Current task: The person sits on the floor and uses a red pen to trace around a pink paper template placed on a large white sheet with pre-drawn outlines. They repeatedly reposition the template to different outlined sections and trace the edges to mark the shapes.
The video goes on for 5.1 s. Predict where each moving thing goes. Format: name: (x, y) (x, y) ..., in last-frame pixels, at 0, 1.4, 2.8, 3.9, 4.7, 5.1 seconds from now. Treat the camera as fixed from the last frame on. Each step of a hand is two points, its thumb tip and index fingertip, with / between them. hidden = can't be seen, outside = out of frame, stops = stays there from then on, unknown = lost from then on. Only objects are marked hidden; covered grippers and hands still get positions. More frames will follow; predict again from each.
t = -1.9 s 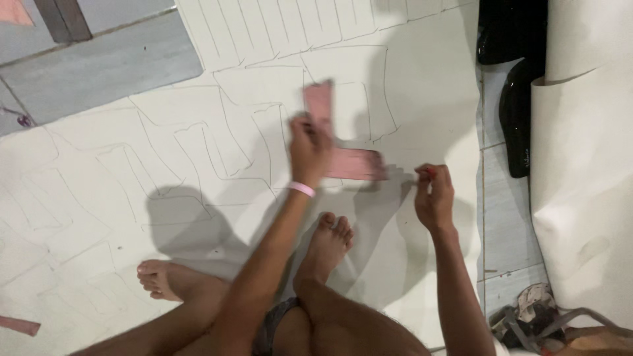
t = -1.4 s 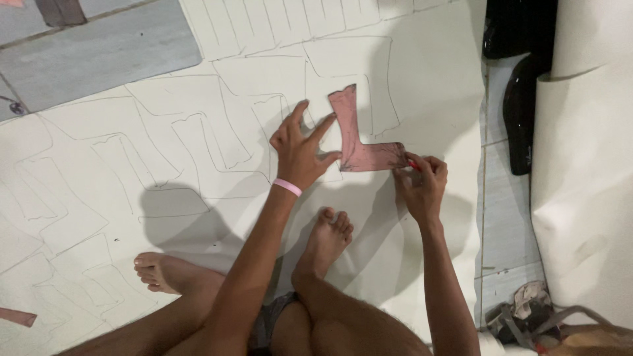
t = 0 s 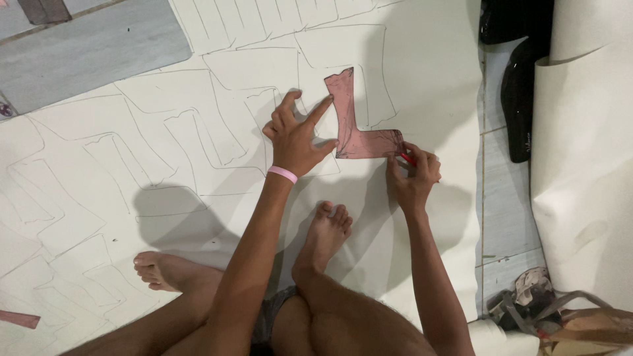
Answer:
pink L-shaped paper template: (350, 138) (352, 141) (349, 103) (357, 138) stops
red pen: (408, 159) (404, 165) (360, 107) (405, 154) (359, 176) (439, 164)
left hand: (336, 146)/(331, 102) (337, 148)/(333, 104) (345, 142)/(351, 124) (343, 144)/(357, 133) (345, 141)/(358, 140) (343, 136)/(364, 122)
right hand: (390, 157)/(404, 144) (390, 162)/(405, 146) (358, 118)/(355, 110) (404, 155)/(400, 146) (362, 178)/(354, 170) (454, 170)/(435, 156)

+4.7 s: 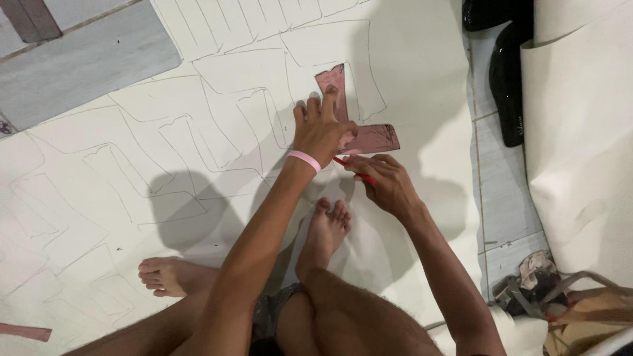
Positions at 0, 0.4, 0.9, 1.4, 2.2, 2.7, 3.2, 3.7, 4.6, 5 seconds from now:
pink L-shaped paper template: (352, 133) (350, 133) (321, 53) (401, 56) (399, 43) (404, 25) (403, 21) (405, 19) (406, 16) (406, 10)
red pen: (355, 171) (433, 153) (481, 102) (557, 21) (427, 124) (436, 98) (439, 96) (440, 94) (443, 89) (443, 85)
left hand: (339, 137)/(352, 135) (338, 133)/(357, 117) (331, 60)/(314, 55) (395, 111)/(375, 67) (397, 107)/(371, 59) (405, 94)/(375, 48) (411, 94)/(374, 43) (414, 89)/(376, 41) (417, 86)/(375, 39) (418, 84)/(377, 34)
right hand: (359, 173)/(350, 165) (448, 158)/(429, 145) outside (508, 45)/(553, 1) (411, 131)/(430, 97) (420, 100)/(433, 81) (421, 98)/(436, 78) (424, 95)/(438, 78) (427, 89)/(439, 74) (427, 87)/(439, 70)

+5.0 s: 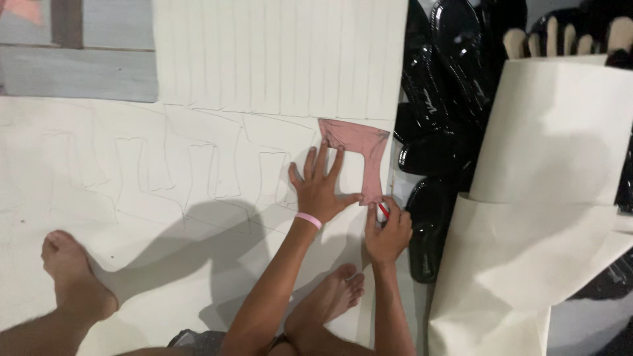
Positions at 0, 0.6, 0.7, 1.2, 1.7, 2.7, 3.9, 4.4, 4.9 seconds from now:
pink L-shaped paper template: (371, 142) (382, 140) (379, 140) (378, 143) (375, 144) (373, 143) (343, 131) (361, 140) (376, 144)
red pen: (384, 211) (409, 166) (398, 166) (411, 187) (391, 202) (413, 200) (334, 148) (358, 121) (419, 144)
left hand: (363, 201)/(341, 149) (371, 196)/(392, 179) (373, 194)/(398, 172) (366, 201)/(371, 157) (366, 204)/(358, 155) (364, 187)/(379, 154) (390, 188)/(394, 157) (389, 185)/(392, 173) (370, 192)/(385, 168)
right hand: (371, 206)/(384, 197) (401, 154)/(389, 141) (387, 170)/(377, 158) (393, 198)/(408, 176) (373, 211)/(389, 186) (390, 201)/(403, 184) (347, 154)/(338, 148) (369, 130)/(357, 125) (418, 144)/(409, 143)

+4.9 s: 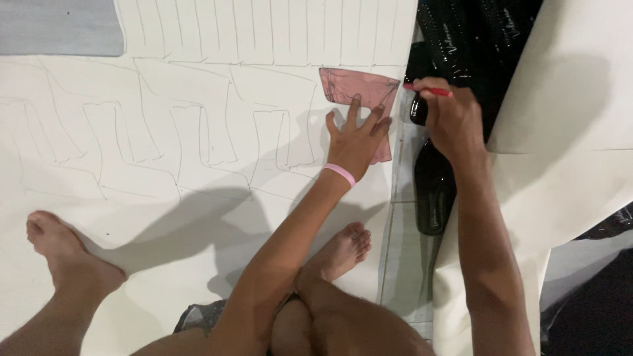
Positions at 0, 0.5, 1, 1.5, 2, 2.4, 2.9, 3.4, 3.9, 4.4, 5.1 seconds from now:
pink L-shaped paper template: (378, 92) (376, 89) (363, 88) (346, 178) (340, 170) (341, 169) (340, 169) (341, 170) (342, 148) (343, 158) (347, 173)
red pen: (429, 90) (413, 176) (426, 179) (390, 186) (390, 188) (390, 192) (392, 195) (391, 196) (353, 169) (352, 144) (378, 147)
left hand: (372, 147)/(388, 119) (368, 154)/(382, 126) (364, 147)/(379, 118) (342, 157)/(318, 136) (325, 183)/(328, 140) (323, 179)/(331, 138) (325, 179)/(332, 140) (322, 179)/(330, 139) (345, 171)/(364, 145) (332, 173)/(362, 142) (343, 151)/(346, 139)
right hand: (428, 91)/(418, 90) (414, 177)/(405, 170) (427, 179)/(421, 173) (375, 203)/(394, 182) (367, 196)/(389, 177) (372, 197)/(391, 177) (376, 199)/(388, 187) (376, 199)/(387, 188) (346, 178)/(335, 168) (354, 148)/(350, 135) (374, 145)/(363, 129)

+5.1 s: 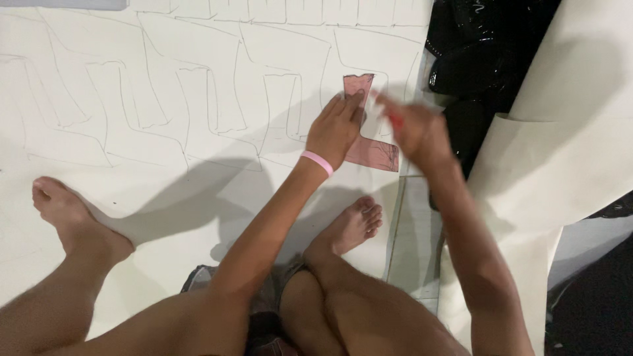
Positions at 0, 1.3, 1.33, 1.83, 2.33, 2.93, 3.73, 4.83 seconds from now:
pink L-shaped paper template: (358, 146) (353, 140) (351, 135) (326, 91) (303, 91) (275, 133) (306, 95) outside
red pen: (393, 118) (438, 196) (438, 199) (387, 156) (313, 115) (313, 115) (313, 115) (281, 97)
left hand: (355, 123)/(358, 110) (343, 134)/(357, 117) (346, 129)/(355, 109) (319, 100)/(316, 76) (301, 109)/(296, 81) (33, 172)/(19, 165) (288, 122)/(275, 106) outside
right hand: (389, 116)/(378, 97) (443, 196)/(435, 187) (441, 199)/(433, 189) (386, 122)/(390, 115) unknown

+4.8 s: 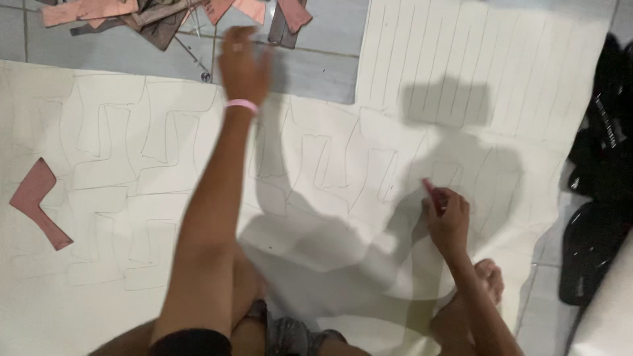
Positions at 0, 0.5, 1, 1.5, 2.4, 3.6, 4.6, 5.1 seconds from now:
red pen: (431, 192) (451, 264) outside outside (289, 281) (279, 260) stops
pink L-shaped paper template: (32, 200) (46, 181) (21, 210) (101, 94) (281, 212) (281, 200) (277, 197) (276, 197)
left hand: (271, 45)/(251, 20) (102, 167)/(56, 171) (165, 263)/(183, 234) (59, 150)/(29, 127) (252, 235)/(259, 205) (249, 246)/(225, 210) (252, 249)/(222, 203) (251, 250)/(219, 205)
right hand: (427, 203)/(442, 190) (457, 245)/(454, 239) outside outside (293, 264)/(299, 250) (265, 257)/(279, 220) (259, 256)/(271, 217) (256, 258)/(269, 220)

